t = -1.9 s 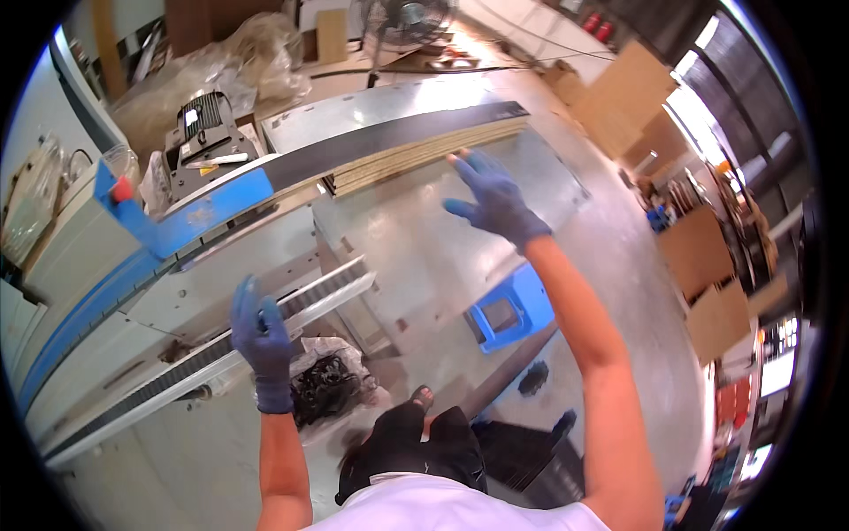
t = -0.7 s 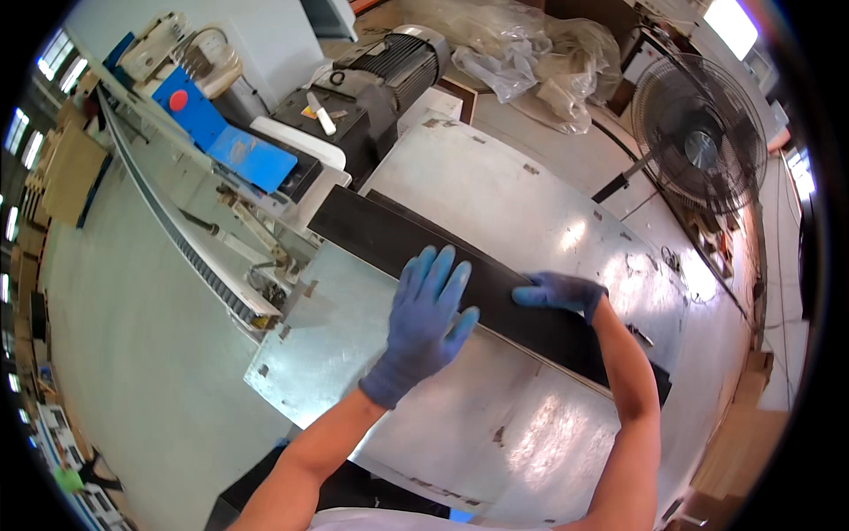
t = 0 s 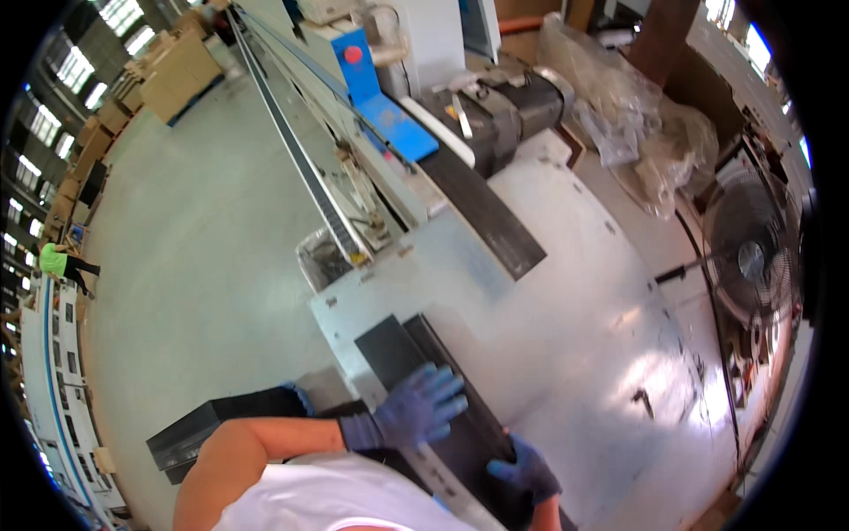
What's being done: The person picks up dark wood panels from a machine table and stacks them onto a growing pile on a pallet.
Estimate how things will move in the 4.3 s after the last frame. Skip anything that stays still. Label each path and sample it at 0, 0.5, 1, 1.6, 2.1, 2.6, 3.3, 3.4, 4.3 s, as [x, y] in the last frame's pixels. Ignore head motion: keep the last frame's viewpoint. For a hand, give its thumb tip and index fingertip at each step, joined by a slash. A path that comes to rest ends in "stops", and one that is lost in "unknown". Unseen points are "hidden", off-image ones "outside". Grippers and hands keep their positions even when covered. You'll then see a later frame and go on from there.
thick stack of dark wood panels: [454, 425] [448, 411] [478, 443] [468, 461] [479, 462] [475, 462] [458, 488] [453, 491] [471, 475]
left hand: [449, 428]/[464, 401] [397, 336]/[392, 311] [400, 333]/[402, 315] [358, 286]/[361, 305] [384, 288]/[372, 311] [388, 290]/[390, 299] [339, 355]/[350, 367] [341, 368]/[352, 376] outside
right hand: [493, 464]/[507, 432] [496, 464]/[518, 438] [491, 496]/[533, 474] outside outside outside outside/[592, 529] outside/[594, 530] [627, 494]/[607, 496]

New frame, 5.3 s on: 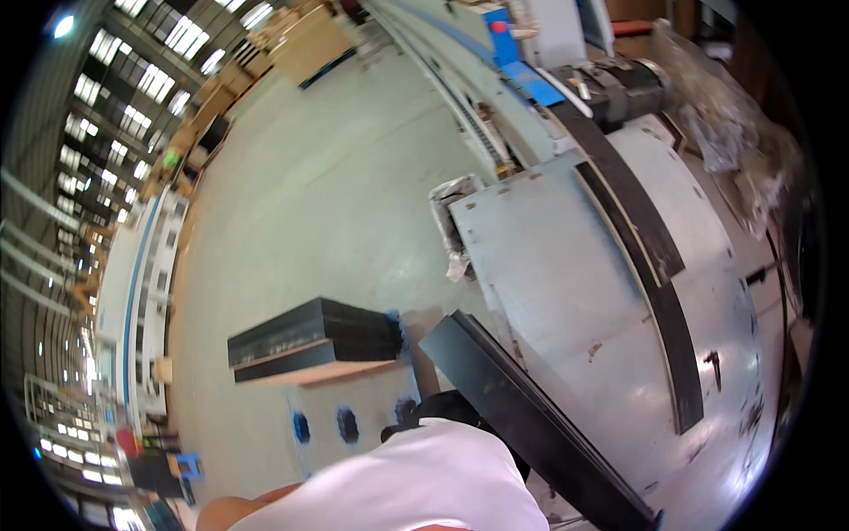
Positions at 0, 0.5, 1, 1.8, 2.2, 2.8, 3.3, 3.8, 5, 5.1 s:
thick stack of dark wood panels: [537, 425] [527, 431] [533, 435] [564, 383] [562, 370] [556, 377] [502, 421] [454, 447] [344, 420] [337, 421]
left hand: [361, 434]/[359, 440] [412, 306]/[411, 319] [464, 298]/[469, 314] [536, 234]/[546, 253] [531, 231]/[550, 238] [546, 253]/[553, 249] [442, 315]/[447, 308] [342, 414]/[345, 413] [270, 449]/[276, 449] [267, 445]/[273, 446]
right hand: [668, 487]/[653, 482] [655, 514]/[644, 511] [658, 517]/[640, 515] outside outside/[660, 530] outside [662, 508]/[663, 503] [682, 383]/[676, 379] [472, 280]/[467, 290] [466, 286]/[461, 297]

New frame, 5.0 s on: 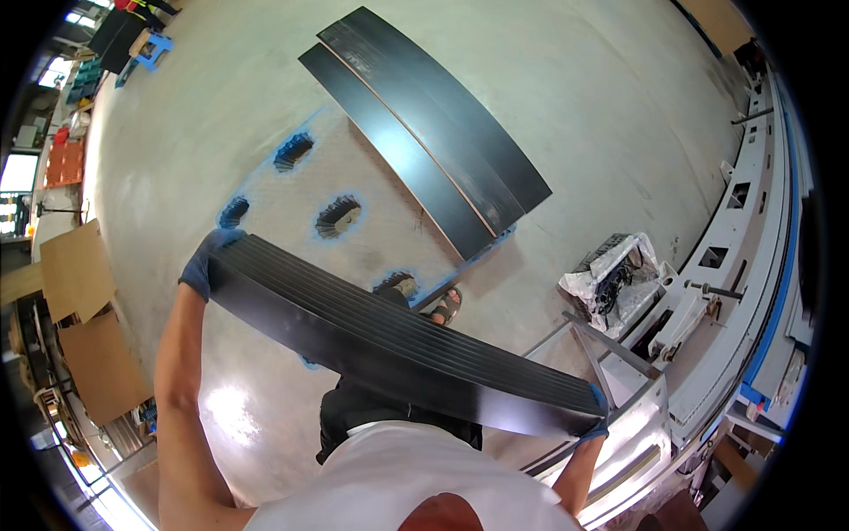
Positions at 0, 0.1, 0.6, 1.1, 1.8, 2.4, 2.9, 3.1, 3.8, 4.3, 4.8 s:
thick stack of dark wood panels: [395, 352] [384, 338] [355, 254] [360, 205] [384, 185] [387, 186] [382, 180] [386, 179] [388, 191] stops
left hand: [243, 230]/[250, 239] [243, 219]/[249, 228] [285, 149]/[289, 157] [322, 130]/[324, 132] [318, 118]/[321, 123] [335, 136]/[343, 135] [329, 113]/[333, 120] [337, 114]/[336, 121] [312, 174]/[313, 179] [264, 281]/[268, 289] [265, 256]/[269, 262]
right hand: [593, 386]/[582, 383] [587, 382]/[576, 379] [508, 365]/[504, 362] [471, 311]/[469, 311] [479, 319]/[466, 314] [465, 288]/[463, 282] [485, 299]/[475, 290] [477, 286]/[472, 281] [456, 313]/[449, 316] [360, 239]/[352, 202] outside

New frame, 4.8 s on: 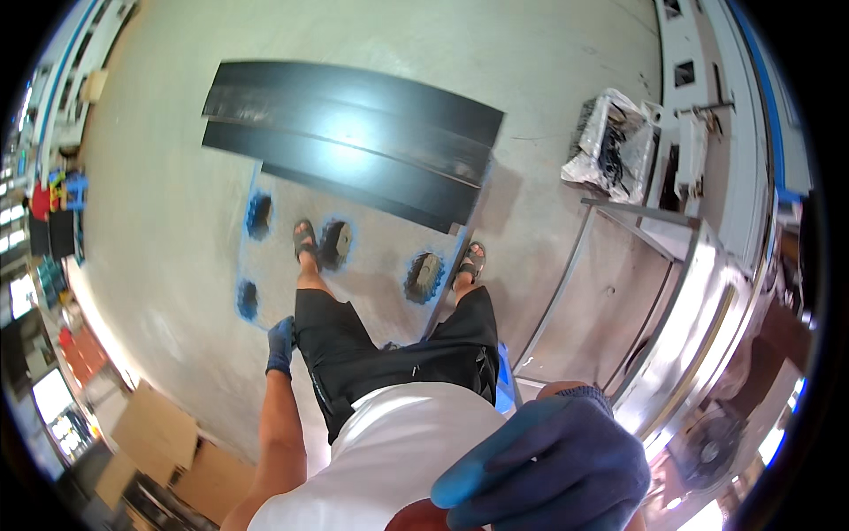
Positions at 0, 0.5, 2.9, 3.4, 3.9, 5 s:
blue plastic stool: [503, 378] [503, 378] [503, 378] [503, 378] [465, 350] [457, 345]
left hand: [290, 318]/[296, 321] [310, 307]/[309, 301] [496, 214]/[493, 212] [546, 318]/[541, 311] [499, 396]/[500, 397] [454, 371]/[455, 370]
right hand: outside [664, 333]/[671, 323] [581, 386]/[595, 389] [621, 389]/[636, 381] [626, 397]/[636, 390] [624, 407]/[637, 402]

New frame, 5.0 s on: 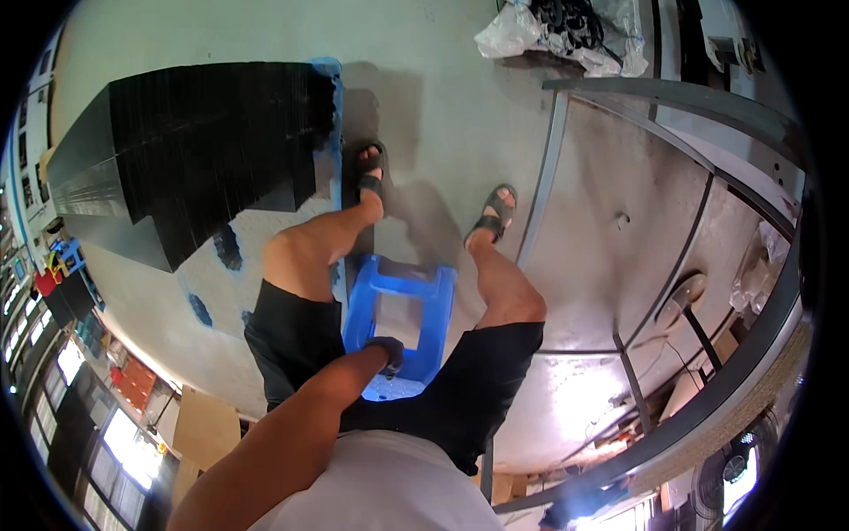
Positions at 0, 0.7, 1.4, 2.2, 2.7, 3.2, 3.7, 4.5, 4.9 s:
thin stack of dark wood panels: [722, 414] [722, 414] [722, 414] [723, 369] [689, 390] [598, 416] [599, 418] [610, 452] [617, 437]
blue plastic stool: [397, 329] [381, 303] stops
left hand: [385, 370]/[392, 365] [448, 293]/[448, 287] [439, 262]/[442, 256] [439, 271]/[433, 259] [437, 265]/[433, 256] [632, 369]/[650, 327] [680, 415]/[704, 365] [746, 357]/[769, 302] [771, 343]/[772, 313]
right hand: [597, 470]/[616, 471] [623, 446]/[636, 436] [635, 443]/[643, 437] [715, 424]/[708, 414] [659, 456]/[648, 446] [581, 488]/[568, 481] [572, 490]/[569, 482] [548, 500]/[576, 507] [539, 505]/[574, 509]

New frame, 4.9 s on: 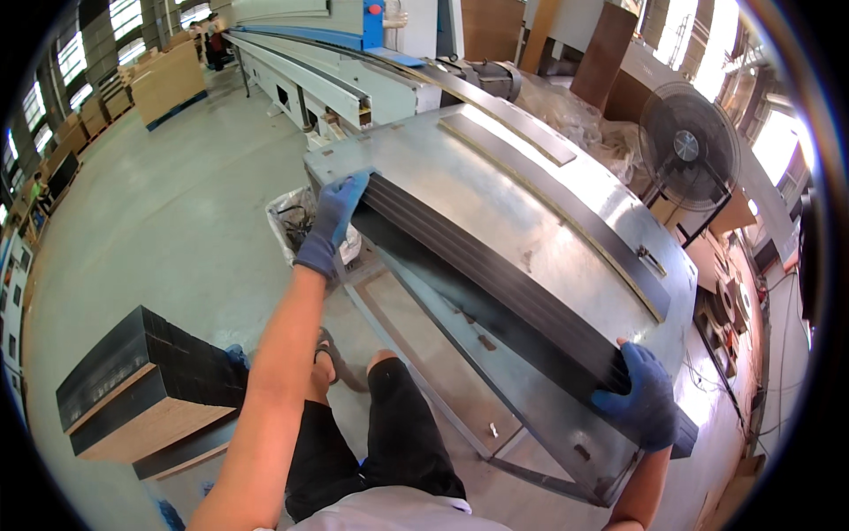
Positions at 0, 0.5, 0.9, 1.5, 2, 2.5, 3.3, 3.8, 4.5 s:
thin stack of dark wood panels: [515, 299] [521, 305] [493, 291] [238, 430] [198, 460] [211, 445] [242, 448] [241, 456] [231, 454]
left hand: [358, 178]/[370, 177] [355, 177]/[364, 170] [410, 320]/[412, 299] [285, 432]/[278, 408] [191, 467]/[192, 445] [196, 454]/[199, 443] [217, 453]/[229, 451] [218, 461]/[220, 453] [215, 455]/[218, 445]
right hand: [604, 396]/[625, 342] [601, 391]/[624, 344] [594, 392]/[622, 334] [386, 426]/[355, 381] [226, 442]/[222, 419] [300, 389]/[302, 387] [313, 392]/[318, 391] [295, 413]/[302, 408] [276, 416]/[277, 410]

